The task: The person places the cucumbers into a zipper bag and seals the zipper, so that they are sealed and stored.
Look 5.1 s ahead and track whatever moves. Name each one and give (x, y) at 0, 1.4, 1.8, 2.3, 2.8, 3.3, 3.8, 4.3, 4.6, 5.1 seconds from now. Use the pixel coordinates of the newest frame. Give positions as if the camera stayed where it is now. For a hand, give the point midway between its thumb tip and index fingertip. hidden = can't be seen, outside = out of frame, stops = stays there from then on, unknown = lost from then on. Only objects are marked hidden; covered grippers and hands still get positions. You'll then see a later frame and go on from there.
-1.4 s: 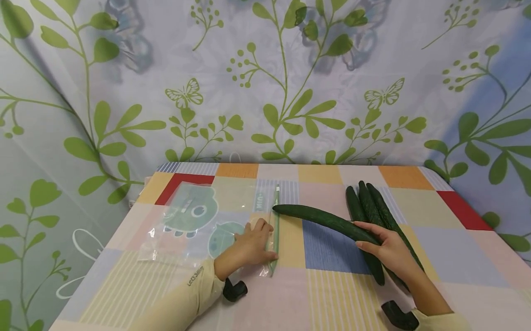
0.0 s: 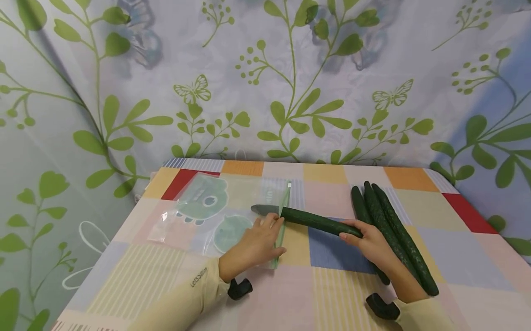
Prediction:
clear zipper bag with dinosaur print: (222, 217) (218, 220) (220, 219) (216, 217) (213, 217) (226, 215) (238, 214) stops
long green cucumber: (309, 219) (252, 197) (252, 197) (250, 196) (233, 207) (241, 195) (250, 190) stops
left hand: (289, 235) (288, 238) (288, 239) (282, 226) (279, 223) (286, 231) (293, 237) stops
right hand: (344, 227) (288, 203) (297, 212) (295, 210) (288, 211) (292, 204) (299, 199) (301, 206) stops

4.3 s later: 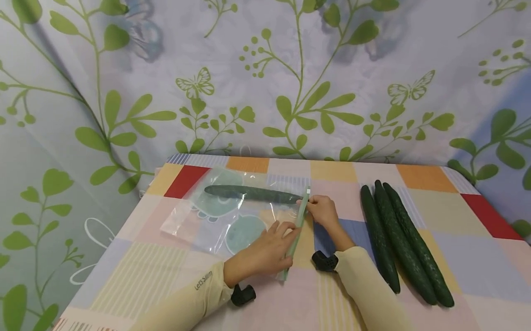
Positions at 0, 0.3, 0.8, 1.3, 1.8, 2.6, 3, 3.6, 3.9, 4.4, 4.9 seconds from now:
long green cucumber: (254, 193) (254, 194) (250, 193) (245, 193) stops
long green cucumber: (377, 237) (377, 237) (377, 237) (377, 237) (377, 237) (377, 237) (377, 237) (373, 236) (374, 236) (381, 217) (363, 216)
left hand: (300, 243) (301, 242) (298, 241) (296, 238) (295, 238) (294, 237) stops
right hand: (307, 207) (312, 205) (308, 203) (305, 200) (311, 212) (351, 239) (386, 251) (387, 267) (390, 259) (406, 236) (396, 234)

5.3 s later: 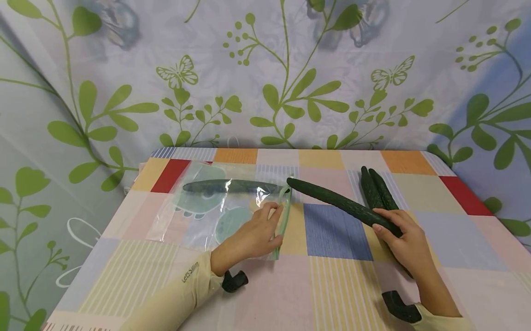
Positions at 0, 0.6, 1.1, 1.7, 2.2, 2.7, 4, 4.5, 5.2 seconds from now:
clear zipper bag with dinosaur print: (224, 206) (223, 206) (221, 208) (217, 207) (215, 206) (213, 205) (217, 206) (217, 202) (208, 202)
long green cucumber: (344, 204) (351, 209) (320, 219) (268, 197) (237, 192) (235, 190) (241, 203) (240, 201) (232, 204)
left hand: (286, 221) (287, 219) (288, 220) (284, 217) (281, 214) (277, 209) (274, 230) (279, 228) (268, 227)
right hand: (379, 219) (389, 222) (355, 224) (310, 204) (285, 200) (278, 199) (295, 210) (295, 207) (279, 214)

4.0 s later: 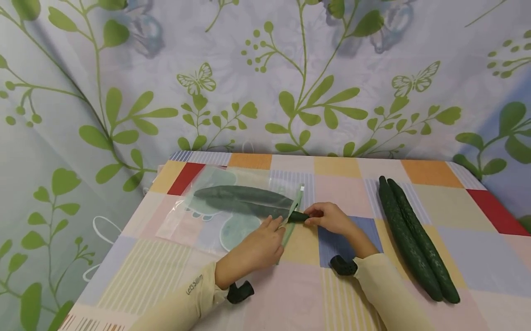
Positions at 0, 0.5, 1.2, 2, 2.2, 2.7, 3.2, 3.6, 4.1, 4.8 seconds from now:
clear zipper bag with dinosaur print: (230, 211) (230, 207) (221, 206) (221, 203) (219, 203) (217, 204) (212, 206) (224, 207) stops
long green cucumber: (253, 209) (252, 207) (245, 209) (235, 199) (232, 203) (230, 208) (226, 207) (235, 209) stops
left hand: (286, 238) (291, 236) (280, 235) (283, 224) (281, 225) (277, 229) (272, 233) (285, 235) (284, 230) (283, 229)
right hand: (309, 218) (308, 215) (291, 222) (283, 211) (281, 213) (279, 214) (277, 217) (290, 215) (358, 227) (416, 248)

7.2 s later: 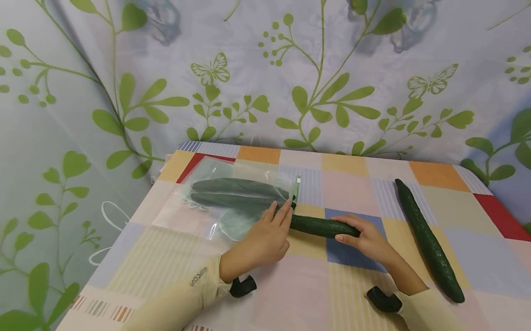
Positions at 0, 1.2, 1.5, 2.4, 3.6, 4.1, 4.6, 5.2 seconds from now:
long green cucumber: (300, 223) (255, 216) (257, 217) (239, 212) (230, 212) stops
long green cucumber: (428, 241) (428, 241) (428, 241) (428, 241) (428, 241) (428, 241) (439, 229) (449, 219)
left hand: (294, 225) (297, 225) (298, 227) (296, 228) (291, 249) (292, 249) (291, 245) (292, 243)
right hand: (337, 228) (300, 223) (314, 226) (295, 222) (317, 240) (406, 246) unknown

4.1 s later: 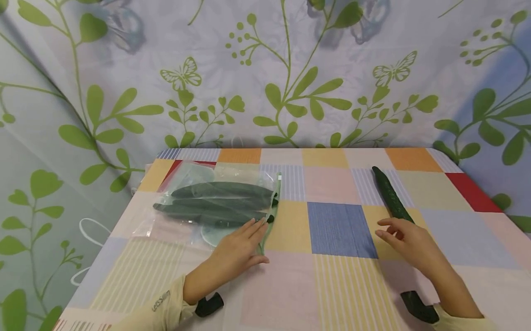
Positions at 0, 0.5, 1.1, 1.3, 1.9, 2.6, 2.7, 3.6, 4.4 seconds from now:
long green cucumber: (399, 209) (400, 205) (402, 201) (383, 202) (340, 219) (283, 213) (270, 214) (219, 210) (222, 215)

